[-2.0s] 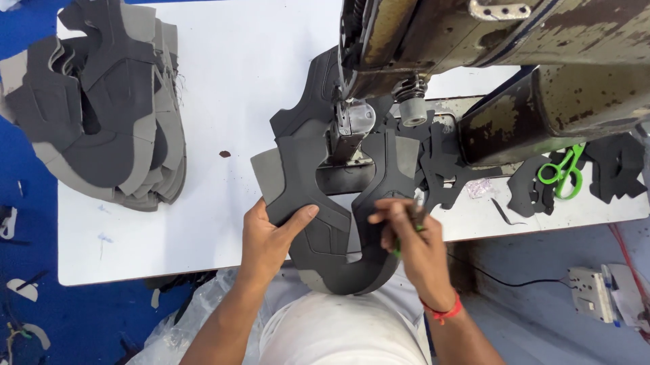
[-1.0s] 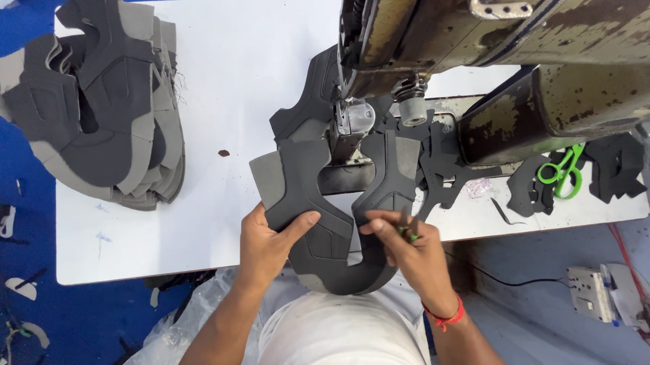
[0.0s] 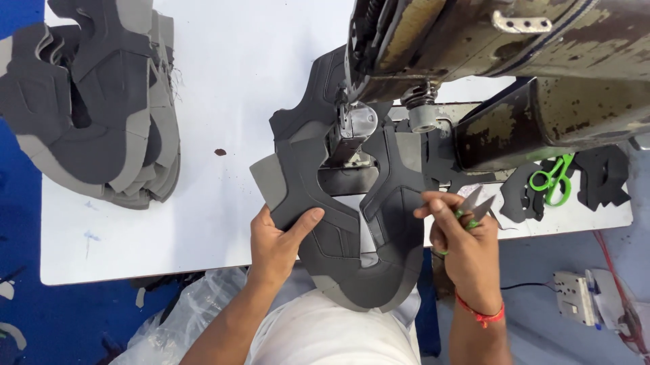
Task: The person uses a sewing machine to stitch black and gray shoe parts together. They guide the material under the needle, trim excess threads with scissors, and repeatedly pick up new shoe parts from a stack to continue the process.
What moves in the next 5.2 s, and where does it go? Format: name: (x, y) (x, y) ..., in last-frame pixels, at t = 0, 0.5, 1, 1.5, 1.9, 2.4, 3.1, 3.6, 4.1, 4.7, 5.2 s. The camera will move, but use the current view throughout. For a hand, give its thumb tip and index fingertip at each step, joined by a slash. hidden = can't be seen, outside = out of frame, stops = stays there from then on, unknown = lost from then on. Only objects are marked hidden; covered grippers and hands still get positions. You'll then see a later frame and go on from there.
green-handled thread snips: (470, 214) (400, 226) (427, 240) (434, 251) (427, 242) (416, 235) (419, 218) (417, 207) (416, 201) (411, 168) (395, 155)
black and gray shoe upper: (347, 225) (352, 226) (373, 216) (375, 224) (371, 219) (367, 214) (359, 193) (360, 191) (358, 188) (355, 177) (327, 161)
left hand: (317, 212)/(311, 201) (335, 218)/(328, 204) (354, 185)/(347, 148) (351, 192)/(341, 191) (348, 176)/(338, 166) (338, 171)/(336, 169) (340, 138)/(336, 145) (343, 127)/(339, 133) (349, 134)/(337, 121) (333, 132)/(326, 115) (338, 90)/(352, 60)
right hand: (440, 202)/(427, 197) (366, 228)/(361, 217) (388, 235)/(389, 225) (394, 245)/(397, 236) (391, 239)/(392, 231) (383, 231)/(386, 224) (383, 215)/(385, 210) (381, 207)/(383, 203) (379, 200)/(381, 197) (375, 167)/(375, 171) (362, 153)/(362, 163)

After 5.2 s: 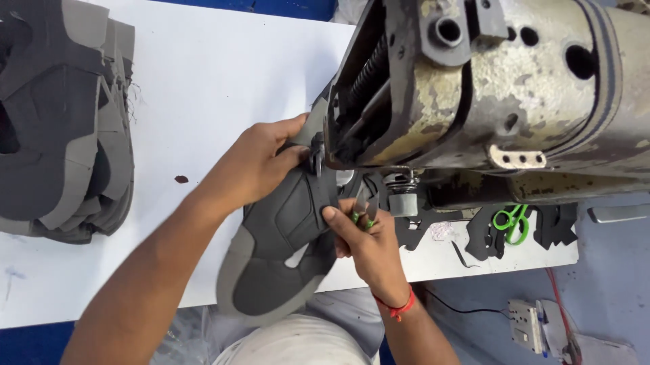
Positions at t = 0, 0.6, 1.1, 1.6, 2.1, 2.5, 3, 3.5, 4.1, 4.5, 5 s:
green-handled thread snips: (364, 215) (354, 217) (355, 210) (369, 229) (422, 276) (403, 274) (389, 278) (411, 271) (292, 266) (218, 199) (306, 306)
black and gray shoe upper: (292, 221) (270, 233) (271, 222) (283, 228) (340, 225) (341, 216) (330, 209) (311, 209) (279, 201) (279, 201) (344, 231)
black and gray shoe upper: (289, 142) (289, 142) (289, 142) (289, 142) (289, 142) (289, 142) (289, 142) (219, 43) outside outside outside
left hand: (306, 149)/(322, 116) (313, 192)/(295, 146) (313, 190)/(301, 133) (302, 182)/(294, 149) (313, 176)/(294, 154) (316, 175)/(300, 139) (285, 151)/(256, 107) (198, 43)/(241, 62) (62, 103)/(76, 101) (27, 136)/(41, 119) (304, 188)/(316, 165)
right hand: (329, 211)/(329, 221) (321, 208)/(316, 217) (326, 198)/(316, 204) (346, 206)/(349, 213) (392, 256)/(401, 273) (366, 263)/(374, 251) (353, 270)/(360, 267) (375, 267)/(382, 243) (252, 276)/(287, 234) (186, 197)/(231, 184) (279, 322)/(280, 270)

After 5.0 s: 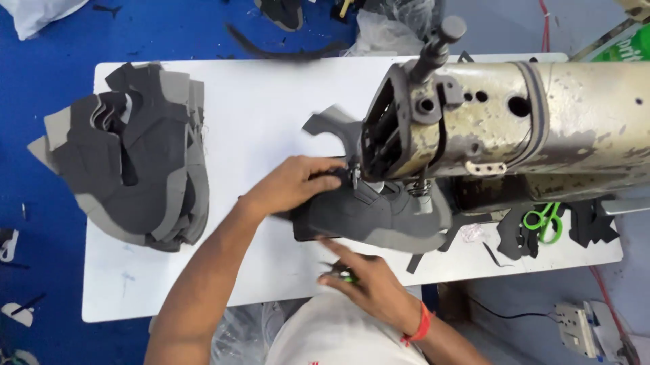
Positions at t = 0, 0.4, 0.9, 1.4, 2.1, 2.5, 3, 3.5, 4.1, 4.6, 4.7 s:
green-handled thread snips: (342, 273) (407, 224) (413, 223) (416, 214) hidden hidden (405, 205) (410, 212) (406, 211) (411, 213) (413, 213)
black and gray shoe upper: (368, 208) (353, 205) (351, 197) (353, 194) (349, 186) (348, 182) (362, 188) (348, 176) (342, 177) (347, 161) (346, 163)
left hand: (336, 184)/(344, 167) (355, 196)/(352, 186) (357, 195)/(354, 182) (361, 214)/(350, 180) (349, 208)/(333, 170) (344, 191)/(339, 151) (332, 165)/(360, 156) (353, 193)/(343, 191) (335, 178)/(341, 195) (337, 164)/(345, 192) (338, 165)/(344, 188)
right hand: (323, 284)/(321, 247) (387, 226)/(404, 209) (387, 213)/(406, 196) (390, 204)/(393, 184) (386, 184)/(387, 183) (390, 180)/(386, 181) (386, 196)/(386, 186) (387, 197)/(385, 186) (385, 198)/(382, 187) (389, 187)/(384, 180) (394, 196)/(388, 184)

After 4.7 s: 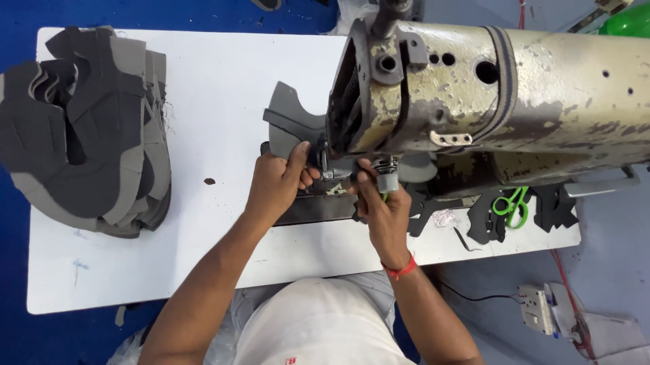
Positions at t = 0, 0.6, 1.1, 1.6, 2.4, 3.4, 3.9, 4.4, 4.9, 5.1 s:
green-handled thread snips: (383, 196) (395, 205) (431, 217) (361, 257) (338, 281) (340, 280) (315, 282) (438, 254) (388, 276) (377, 264)
black and gray shoe upper: (313, 140) (292, 148) stops
black and gray shoe upper: (73, 134) (73, 134) (73, 134) (73, 134) (73, 134) (66, 126) (220, 271) (334, 248) (341, 249) (333, 245)
black Y-shaped overlay piece: hidden (402, 184) (376, 215) (308, 250) (294, 270) (303, 274) (313, 263) (325, 250) (340, 234) (331, 227)
left hand: (307, 144)/(314, 169) (302, 186)/(306, 188) (328, 277)/(325, 265) (308, 254)/(305, 258) (288, 280)/(279, 277) (38, 130)/outside (136, 295)/(142, 263) (291, 251)/(286, 226) (335, 260)/(321, 226) (333, 266)/(321, 225)
right hand: (364, 178)/(359, 166) (387, 205)/(399, 192) (403, 210)/(407, 209) (340, 262)/(332, 250) (312, 282)/(324, 280) (321, 288)/(318, 279) (294, 296)/(294, 286) (421, 245)/(414, 254) (362, 264)/(363, 248) (348, 256)/(349, 240)

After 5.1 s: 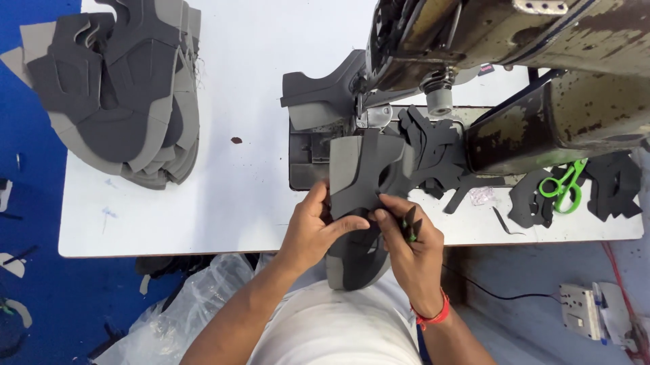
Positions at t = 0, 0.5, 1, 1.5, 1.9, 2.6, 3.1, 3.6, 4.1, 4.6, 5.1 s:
green-handled thread snips: (411, 226) (411, 223) (407, 222) (405, 222) (403, 221) (461, 226) (418, 226) (394, 218) (397, 222) (407, 215) (398, 217)
black and gray shoe upper: (364, 209) (359, 209) (349, 211) (346, 211) (348, 211) (348, 207) stops
black Y-shaped overlay piece: (364, 185) (351, 182) (331, 183) (327, 183) (332, 183) (320, 183) (327, 182) (328, 180) (329, 178) (332, 179) (340, 184)
left hand: (364, 223)/(352, 185) (346, 203)/(345, 189) (322, 200)/(322, 197) (321, 199)/(316, 209) (326, 200)/(324, 194) (327, 200)/(323, 185) (335, 199)/(328, 183) (336, 201)/(329, 186) (331, 195)/(327, 183) (333, 197)/(329, 185) (338, 201)/(334, 184)
right hand: (381, 216)/(382, 200) (388, 210)/(382, 200) (383, 216)/(371, 206) (381, 215)/(370, 207) (371, 218)/(370, 210) (445, 218)/(434, 206) (394, 220)/(387, 209) (367, 215)/(365, 209) (371, 216)/(365, 212) (380, 208)/(369, 206) (366, 214)/(364, 205)

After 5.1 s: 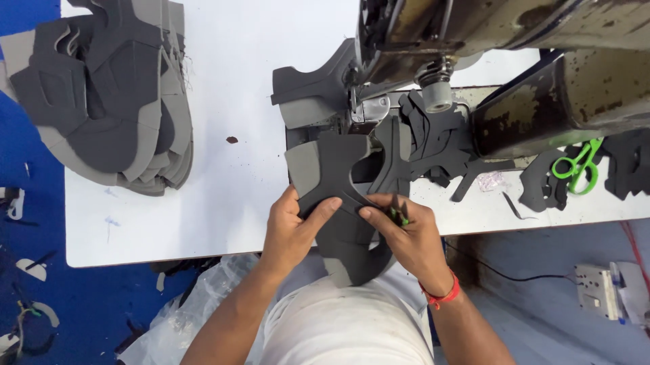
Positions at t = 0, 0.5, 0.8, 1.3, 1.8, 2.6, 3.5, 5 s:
green-handled thread snips: (399, 214) (422, 240) (422, 241) (421, 230) (422, 206) (421, 189) (410, 139) (395, 137)
black and gray shoe upper: (350, 205) (369, 212) (370, 214) (368, 209) (360, 189) (357, 179) (338, 158) (306, 156)
black Y-shaped overlay piece: (336, 182) (363, 196) (364, 203) (357, 188) (357, 163) (356, 149) (355, 118) (337, 101)
left hand: (334, 202)/(330, 183) (354, 196)/(350, 167) (350, 198)/(352, 184) (346, 177)/(338, 171) (346, 131)/(341, 131) (346, 130)/(336, 107) (332, 92)/(323, 63) (345, 112)/(332, 74)
right hand: (365, 213)/(364, 203) (387, 231)/(391, 218) (386, 232)/(390, 219) (386, 224)/(389, 211) (385, 203)/(386, 190) (383, 190)/(384, 181) (375, 140)/(376, 141) (359, 134)/(369, 120)

